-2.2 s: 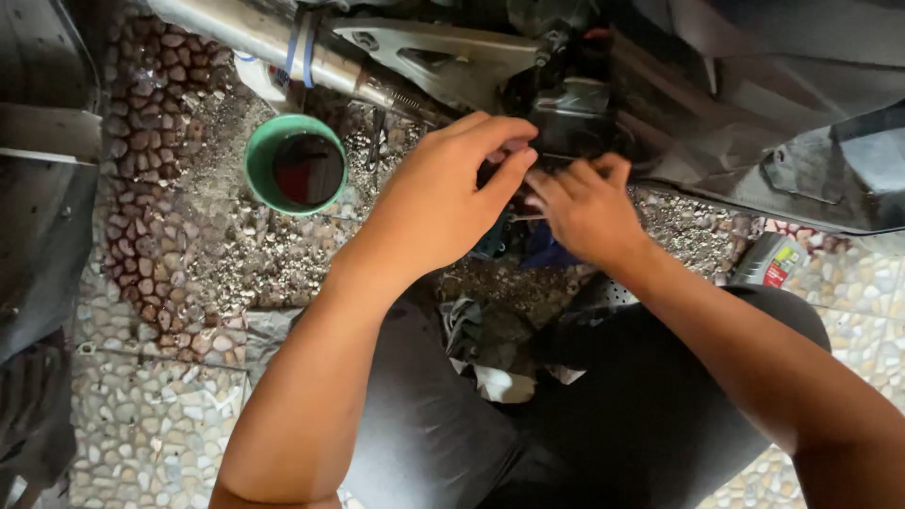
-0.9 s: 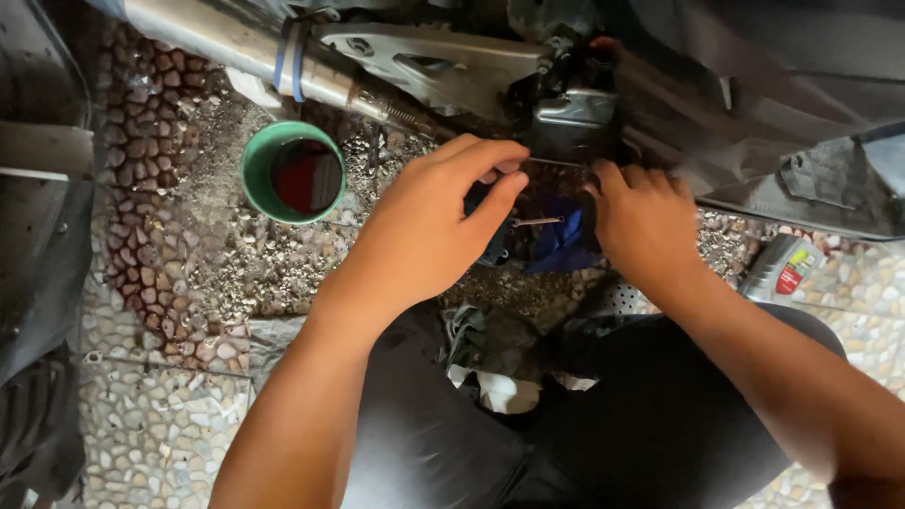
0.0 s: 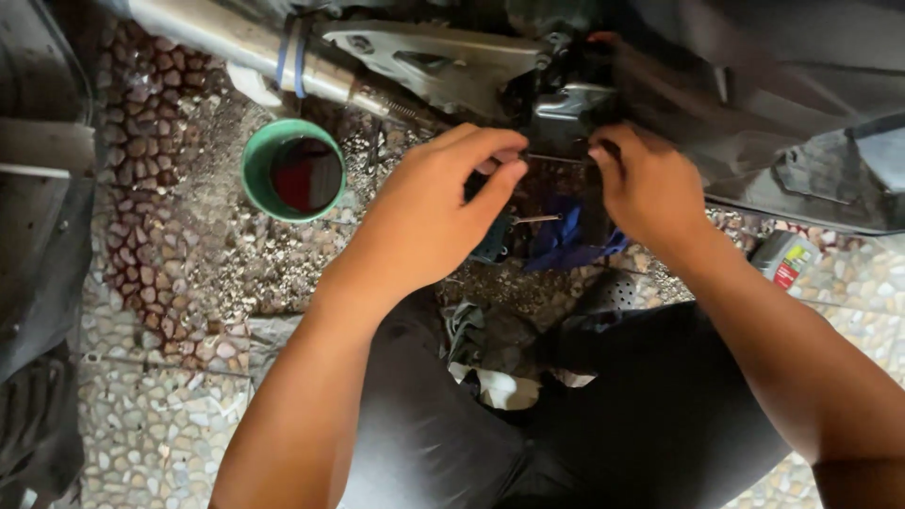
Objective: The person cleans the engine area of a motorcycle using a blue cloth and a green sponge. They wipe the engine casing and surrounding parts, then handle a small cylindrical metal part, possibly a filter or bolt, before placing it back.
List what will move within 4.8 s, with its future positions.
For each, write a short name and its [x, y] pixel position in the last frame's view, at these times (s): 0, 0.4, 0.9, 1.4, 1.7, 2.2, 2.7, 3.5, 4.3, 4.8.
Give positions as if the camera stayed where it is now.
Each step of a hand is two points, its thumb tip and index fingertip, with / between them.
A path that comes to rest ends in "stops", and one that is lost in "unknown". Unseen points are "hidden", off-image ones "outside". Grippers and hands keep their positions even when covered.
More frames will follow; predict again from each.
blue cloth: [563, 238] [563, 238] [563, 238] [563, 238] [582, 245] [571, 301] hidden [785, 301] [699, 254] [637, 127]
left hand: [519, 169]/[521, 141] [519, 176]/[520, 149] [516, 180]/[516, 150] [512, 162]/[507, 137] [506, 160]/[505, 137] [504, 166]/[506, 141] [525, 195]/[522, 164] [564, 275]/[531, 255] [481, 163]/[483, 144] [531, 131]/[530, 79]
right hand: [595, 152]/[600, 141] [532, 248]/[524, 225] [518, 259]/[512, 230] [547, 261]/[552, 245] [552, 267]/[553, 259] [575, 271]/[578, 248] [594, 315]/[609, 306] [643, 293]/[632, 262] [587, 276]/[605, 267] [586, 338]/[568, 292]

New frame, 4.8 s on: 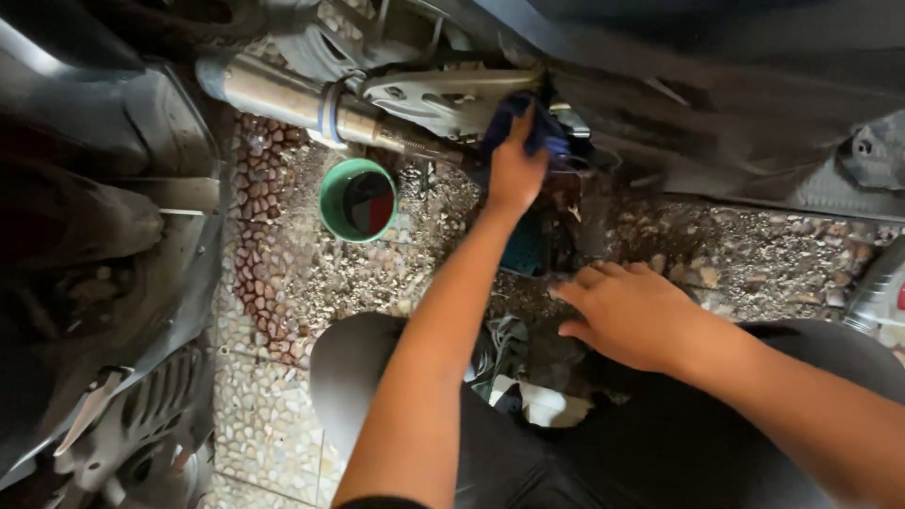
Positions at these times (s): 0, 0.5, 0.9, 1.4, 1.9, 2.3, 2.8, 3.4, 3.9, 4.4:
blue cloth: [532, 130] [520, 146] [514, 151] [509, 158] [514, 161] [515, 154] [512, 156] [511, 161] [538, 143] [527, 142]
left hand: [541, 147]/[529, 101] [526, 152]/[541, 122] [542, 152]/[539, 121] [570, 162]/[540, 122] [554, 155]/[542, 114] [571, 147]/[541, 114] [548, 152]/[545, 122] [546, 154]/[542, 116] [556, 125]/[537, 101] [577, 134]/[550, 89]
right hand: [566, 335]/[555, 292] [574, 314]/[561, 265] [564, 320]/[549, 276] [563, 316]/[546, 269] [567, 312]/[552, 266] [563, 327]/[543, 278] [568, 318]/[552, 263] [568, 317]/[549, 267] [577, 318]/[557, 268] [574, 312]/[553, 262]

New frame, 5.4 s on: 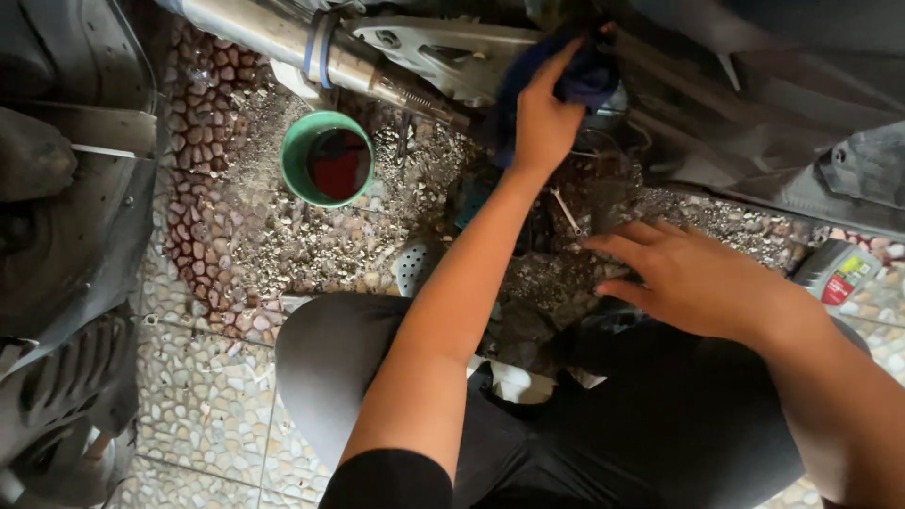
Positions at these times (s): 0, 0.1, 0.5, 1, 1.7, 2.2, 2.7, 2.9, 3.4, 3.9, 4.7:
blue cloth: [559, 78] [557, 78] [560, 80] [531, 105] [554, 104] [546, 119] [547, 127] [540, 122] [551, 129] [549, 147] [543, 206]
left hand: [573, 99]/[576, 37] [587, 86]/[577, 40] [574, 85]/[559, 56] [522, 108]/[506, 82] [553, 128]/[563, 96] [541, 118]/[528, 92] [531, 121]/[539, 91] [542, 122]/[541, 89] [543, 123]/[544, 92] [540, 140]/[546, 111] [503, 257]/[505, 256]
right hand: [598, 296]/[580, 240] [598, 297]/[581, 242] [601, 291]/[580, 243] [598, 286]/[578, 235] [603, 285]/[579, 237] [590, 268]/[593, 219] [575, 256]/[573, 217] [574, 252]/[574, 214] [569, 256]/[568, 219] [566, 243]/[578, 195] [568, 214]/[562, 203]

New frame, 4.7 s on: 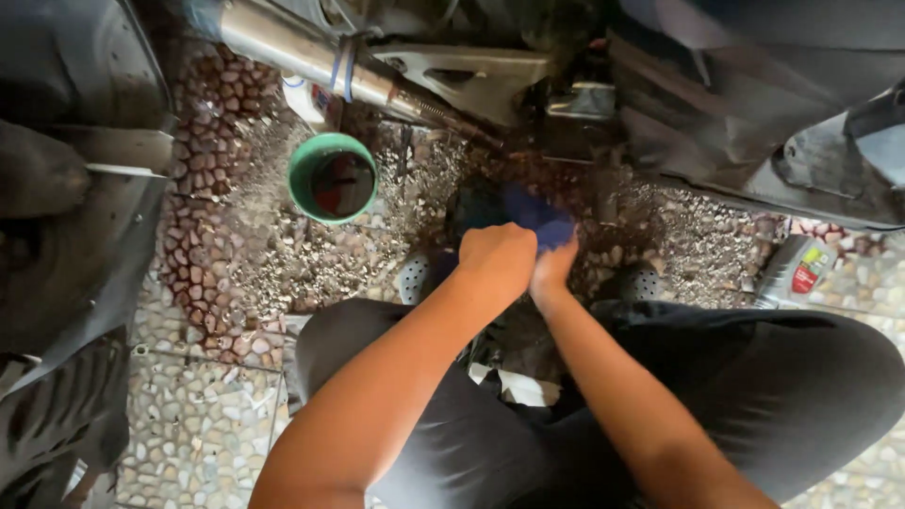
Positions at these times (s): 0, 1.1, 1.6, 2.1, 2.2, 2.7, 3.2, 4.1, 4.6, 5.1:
blue cloth: [537, 219] [539, 165] [555, 148] [555, 154] [552, 150] [556, 130] [554, 145] [560, 139] [553, 131] [562, 133]
left hand: [516, 259]/[516, 260] [543, 280]/[535, 247] [541, 277]/[538, 233] [537, 274]/[532, 235] [539, 275]/[536, 234] [539, 280]/[535, 238] [538, 281]/[536, 238] [537, 279]/[532, 240] [540, 273]/[532, 241] [528, 275]/[518, 244]
right hand: [561, 226]/[554, 216] [523, 179]/[557, 147] [580, 143]/[609, 143] [575, 148]/[617, 151] [584, 141]/[620, 147] [569, 120]/[608, 128] [591, 152]/[620, 152] [560, 139]/[612, 125] [546, 138]/[596, 105] [559, 144]/[602, 112]

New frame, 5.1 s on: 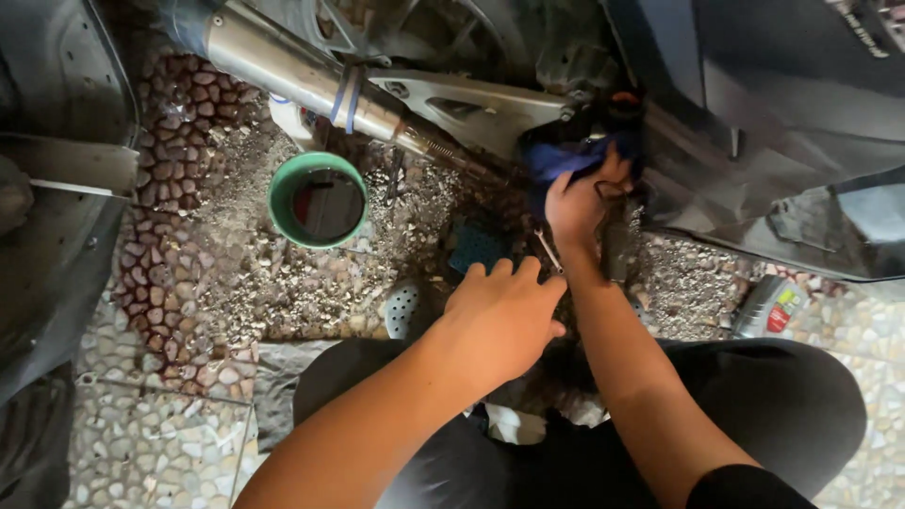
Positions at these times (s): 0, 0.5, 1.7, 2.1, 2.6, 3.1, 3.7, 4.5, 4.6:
blue cloth: [574, 161] [564, 172] [566, 194] [539, 181] [537, 176] [575, 181] [542, 208] [578, 190] [581, 187]
left hand: [558, 334]/[547, 297] [550, 327]/[539, 290] [551, 319]/[544, 285] [549, 322]/[543, 282] [548, 321]/[540, 283] [544, 314]/[540, 271] [546, 322]/[542, 278] [550, 312]/[548, 265] [552, 311]/[549, 266]
right hand: [569, 172]/[618, 146] [586, 177]/[608, 180] [578, 196]/[584, 197] [549, 167]/[609, 179] [561, 163]/[604, 185] [606, 179]/[595, 183] [576, 215]/[579, 215] [578, 189]/[586, 180] [575, 193]/[587, 179]

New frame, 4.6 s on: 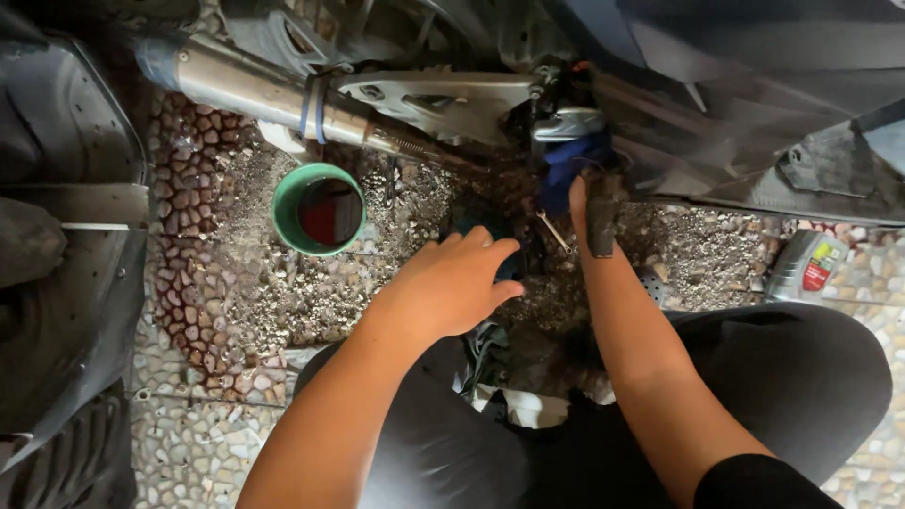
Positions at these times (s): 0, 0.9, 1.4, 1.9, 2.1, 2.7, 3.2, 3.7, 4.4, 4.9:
blue cloth: [571, 164] [499, 186] [517, 280] [609, 293] [608, 294] [578, 261] [563, 276] [554, 287] [547, 271] [545, 271]
left hand: [515, 289]/[511, 245] [517, 281]/[513, 236] [522, 258]/[513, 225] [540, 289]/[533, 256] [538, 285]/[529, 252] [567, 286]/[578, 222] [548, 282]/[540, 268] [545, 290]/[532, 281] [539, 288]/[525, 276] [539, 292]/[523, 280]
right hand: [565, 171]/[578, 155] [501, 217]/[511, 167] [525, 276]/[506, 247] [654, 316]/[621, 279] [654, 312]/[628, 275] [613, 307]/[595, 289] [602, 286]/[581, 271] [551, 180]/[590, 105] [546, 184]/[561, 134] [564, 181]/[620, 112]

